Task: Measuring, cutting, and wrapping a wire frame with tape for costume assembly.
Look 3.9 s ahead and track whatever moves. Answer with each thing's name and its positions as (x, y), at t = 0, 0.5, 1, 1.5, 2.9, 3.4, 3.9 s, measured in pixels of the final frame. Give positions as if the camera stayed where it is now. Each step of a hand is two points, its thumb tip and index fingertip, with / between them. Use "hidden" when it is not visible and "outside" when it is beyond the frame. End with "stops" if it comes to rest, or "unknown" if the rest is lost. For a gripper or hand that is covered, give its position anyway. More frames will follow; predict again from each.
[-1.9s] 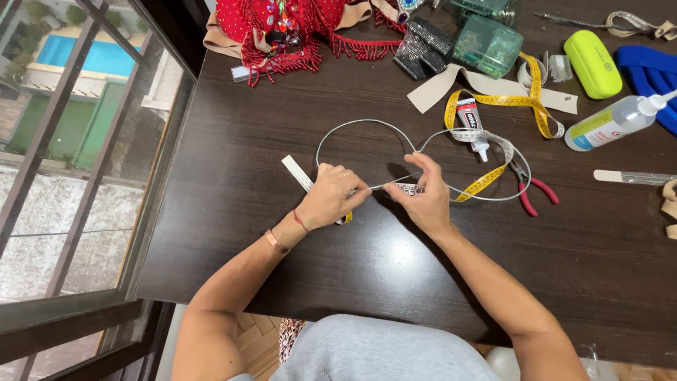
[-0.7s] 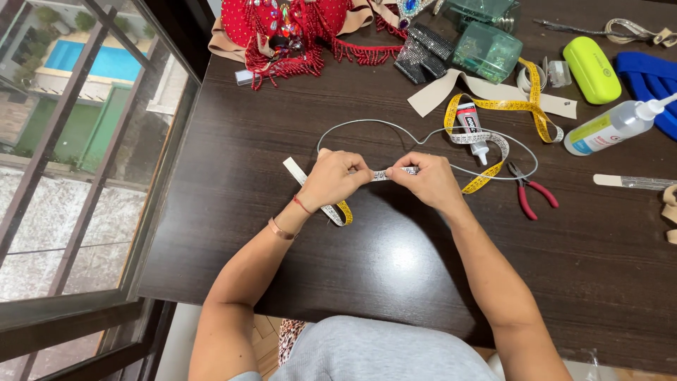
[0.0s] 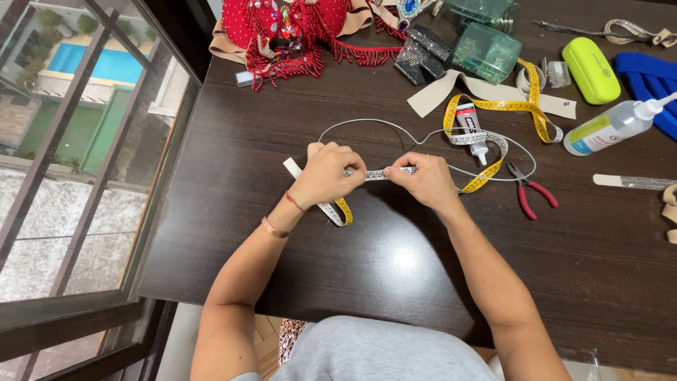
left hand: (365, 175)/(362, 176) (366, 175)/(364, 174) (375, 175)/(370, 178) (370, 170)/(364, 176) (369, 170)/(364, 178) (371, 180)/(365, 186) (373, 188)/(366, 193)
right hand: (386, 175)/(393, 173) (386, 174)/(393, 173) (384, 174)/(390, 173) (402, 157)/(388, 159) (397, 170)/(393, 163) (394, 178)/(396, 169) (396, 184)/(411, 162)

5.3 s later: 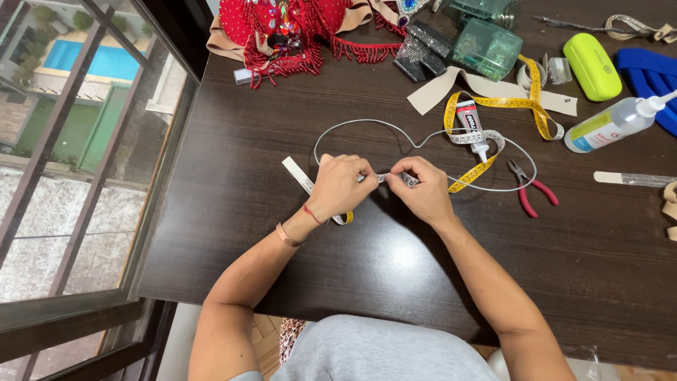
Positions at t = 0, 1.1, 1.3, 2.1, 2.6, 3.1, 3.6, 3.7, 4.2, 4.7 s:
bent silver wire frame: (418, 146) (421, 158) (420, 157) (421, 158) (413, 155) (415, 153) (415, 154) (414, 151) (409, 122) (413, 117)
left hand: (373, 176)/(369, 183) (377, 198)/(373, 203) (373, 194)/(369, 203) (383, 194)/(380, 199) (380, 192)/(378, 197) (381, 190)/(379, 193) (381, 189)/(380, 192) (380, 187)/(379, 190) (376, 172)/(379, 180) (383, 169)/(386, 171)
right hand: (390, 174)/(393, 172) (390, 193)/(400, 189) (389, 194)/(400, 189) (390, 195)/(403, 194) (391, 209)/(417, 215) (394, 204)/(395, 202) (398, 209)/(398, 207) (394, 212)/(397, 210) (511, 193)/(531, 173) (497, 168)/(505, 168)

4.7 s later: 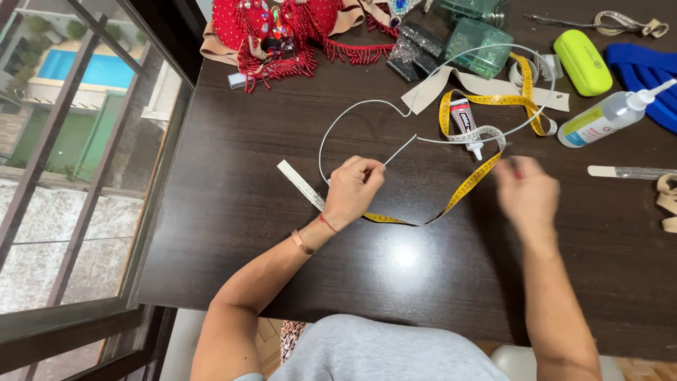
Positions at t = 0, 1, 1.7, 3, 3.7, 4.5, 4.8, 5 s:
bent silver wire frame: (406, 115) (407, 111) (410, 123) (406, 103) (426, 109) (422, 125) (413, 124) (409, 126)
red-handled pliers: (515, 169) (393, 174) (392, 178) (447, 177) (507, 192) (516, 199) stops
left hand: (378, 168)/(382, 170) (376, 169)/(367, 162) (377, 168)/(378, 170) (366, 155)/(369, 158) (365, 136)/(370, 147) (370, 153)/(376, 159) (370, 157)/(376, 169) (369, 159)/(374, 172)
right hand: (492, 164)/(499, 164) (387, 183)/(390, 176) (386, 180)/(391, 185) (437, 188)/(441, 175) (500, 198)/(506, 173) (383, 157)/(395, 159) (380, 160)/(398, 164) (378, 163)/(398, 170)

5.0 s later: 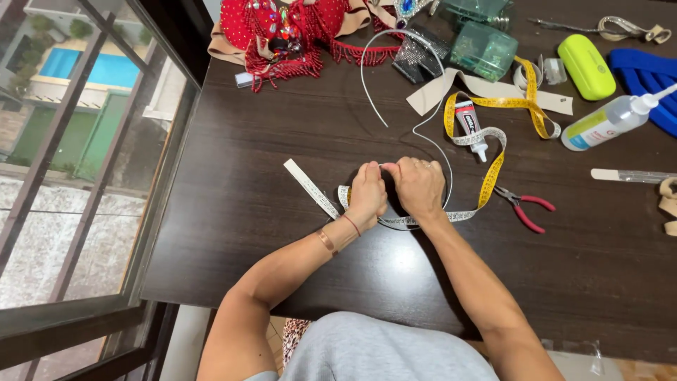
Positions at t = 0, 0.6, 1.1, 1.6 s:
left hand: (373, 162)/(379, 175) (376, 167)/(377, 178) (391, 185)/(388, 175) (389, 184)/(384, 177)

